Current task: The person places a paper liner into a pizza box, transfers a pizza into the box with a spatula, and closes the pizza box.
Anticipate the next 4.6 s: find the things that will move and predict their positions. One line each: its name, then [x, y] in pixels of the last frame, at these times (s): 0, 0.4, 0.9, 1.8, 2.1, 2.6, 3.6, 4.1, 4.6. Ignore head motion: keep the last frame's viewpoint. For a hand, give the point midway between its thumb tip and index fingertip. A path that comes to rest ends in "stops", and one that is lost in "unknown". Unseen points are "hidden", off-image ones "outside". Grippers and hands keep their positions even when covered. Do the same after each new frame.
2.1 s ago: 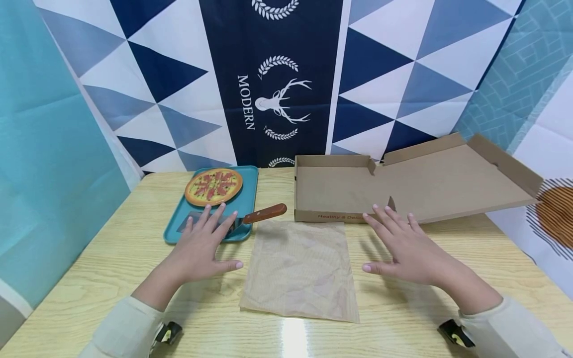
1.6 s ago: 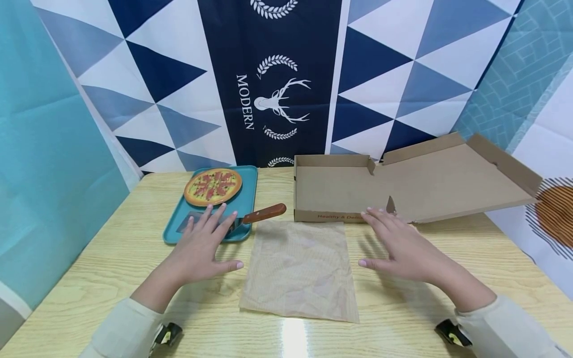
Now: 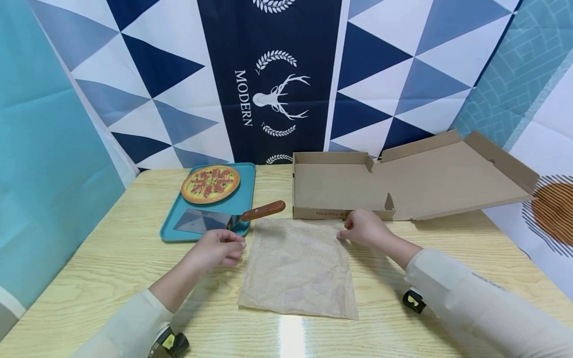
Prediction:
brown paper liner: [298, 266] [298, 266] [302, 272] [327, 259] [339, 255] [356, 235] [366, 205] [370, 204] [364, 182]
left hand: [254, 243] [255, 242] [257, 243] [261, 241] [265, 240] [280, 236] [316, 177] [322, 181] [319, 169]
right hand: [356, 233] [350, 235] [348, 236] [369, 212] [381, 207] [408, 197] [432, 173] stops

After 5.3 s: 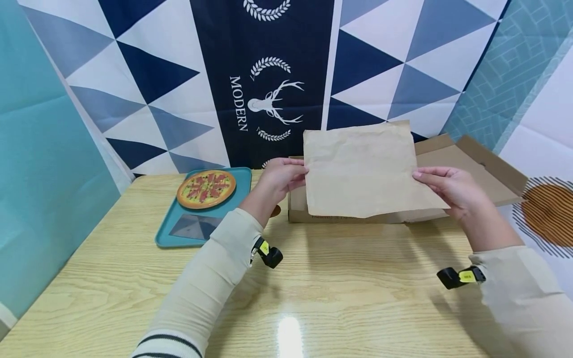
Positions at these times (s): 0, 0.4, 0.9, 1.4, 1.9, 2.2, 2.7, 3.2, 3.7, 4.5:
brown paper liner: [363, 171] [370, 168] [370, 156] [361, 163] [345, 169] [337, 175] [331, 183] [330, 188] stops
left hand: [318, 167] [325, 164] [323, 156] [302, 165] [302, 185] [299, 183] [299, 184] [299, 186] [299, 186] [300, 180]
right hand: [424, 174] [432, 164] [428, 156] [414, 159] [391, 165] [379, 169] [371, 174] [373, 183] [372, 186] [368, 186]

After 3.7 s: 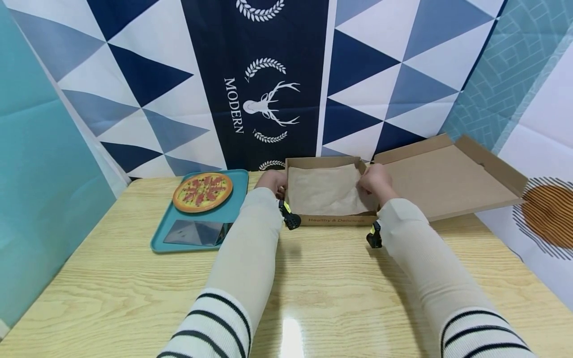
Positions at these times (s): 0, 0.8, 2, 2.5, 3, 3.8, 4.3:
wooden-handled metal spatula: [217, 233] [217, 233] [217, 233] [217, 233] [217, 233] [217, 233] [188, 238]
left hand: [296, 188] [297, 182] [317, 168] [307, 172] [292, 182] [277, 215] [281, 214]
right hand: [370, 187] [366, 188] [360, 182] [357, 189] [346, 202] [308, 223] [308, 226]

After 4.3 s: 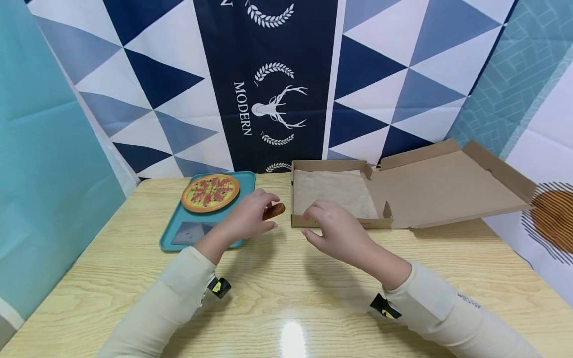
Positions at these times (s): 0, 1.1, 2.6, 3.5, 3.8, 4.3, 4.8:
wooden-handled metal spatula: [201, 232] [245, 192] [319, 188] [293, 187] [279, 186] [236, 199] [199, 221]
left hand: [288, 215] [249, 199] [297, 211] [273, 220] [249, 221] [201, 227] [167, 240]
right hand: [314, 226] [317, 227] [308, 194] [279, 207] [275, 218] [275, 222] [269, 216]

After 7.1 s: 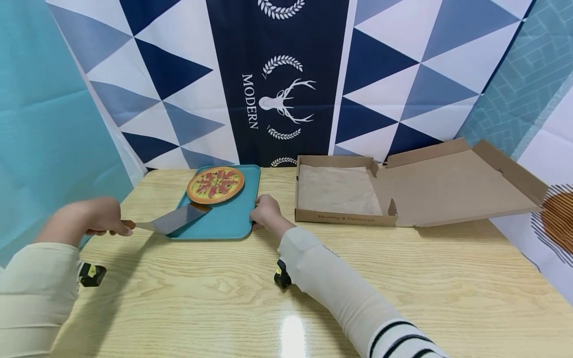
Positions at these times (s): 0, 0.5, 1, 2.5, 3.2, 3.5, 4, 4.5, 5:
wooden-handled metal spatula: [157, 226] [170, 220] [172, 218] [198, 204] [207, 199] [209, 199] [213, 200] [211, 200] [208, 207]
round pizza: [216, 185] [217, 185] [218, 183] [229, 179] [232, 180] [233, 180] [235, 178] [234, 178] [231, 182]
left hand: [134, 236] [157, 233] [161, 228] [189, 215] [205, 208] [208, 207] [213, 214] [211, 216] [207, 216]

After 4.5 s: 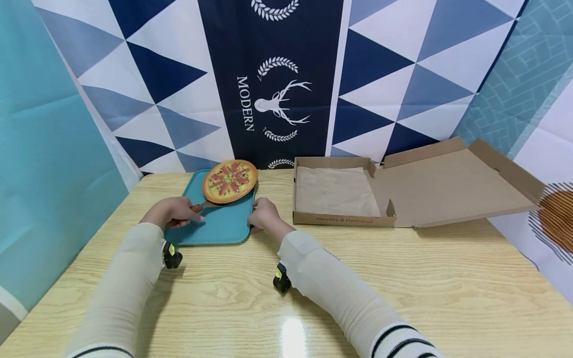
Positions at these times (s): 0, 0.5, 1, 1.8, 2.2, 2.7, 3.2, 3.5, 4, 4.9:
wooden-handled metal spatula: [208, 204] [204, 211] [194, 218] [188, 219] [188, 219] [200, 217] [213, 215] [220, 213] [234, 207] [259, 194]
round pizza: [230, 181] [227, 185] [217, 191] [215, 194] [217, 194] [230, 193] [245, 194] [254, 193] [269, 188] [295, 179]
left hand: [208, 220] [204, 221] [192, 228] [184, 233] [181, 232] [190, 230] [202, 225] [210, 221] [222, 212] [248, 196]
right hand: [261, 212] [261, 213] [262, 213] [267, 217] [284, 220] [319, 215] [358, 207] [376, 208] [395, 211] [401, 203]

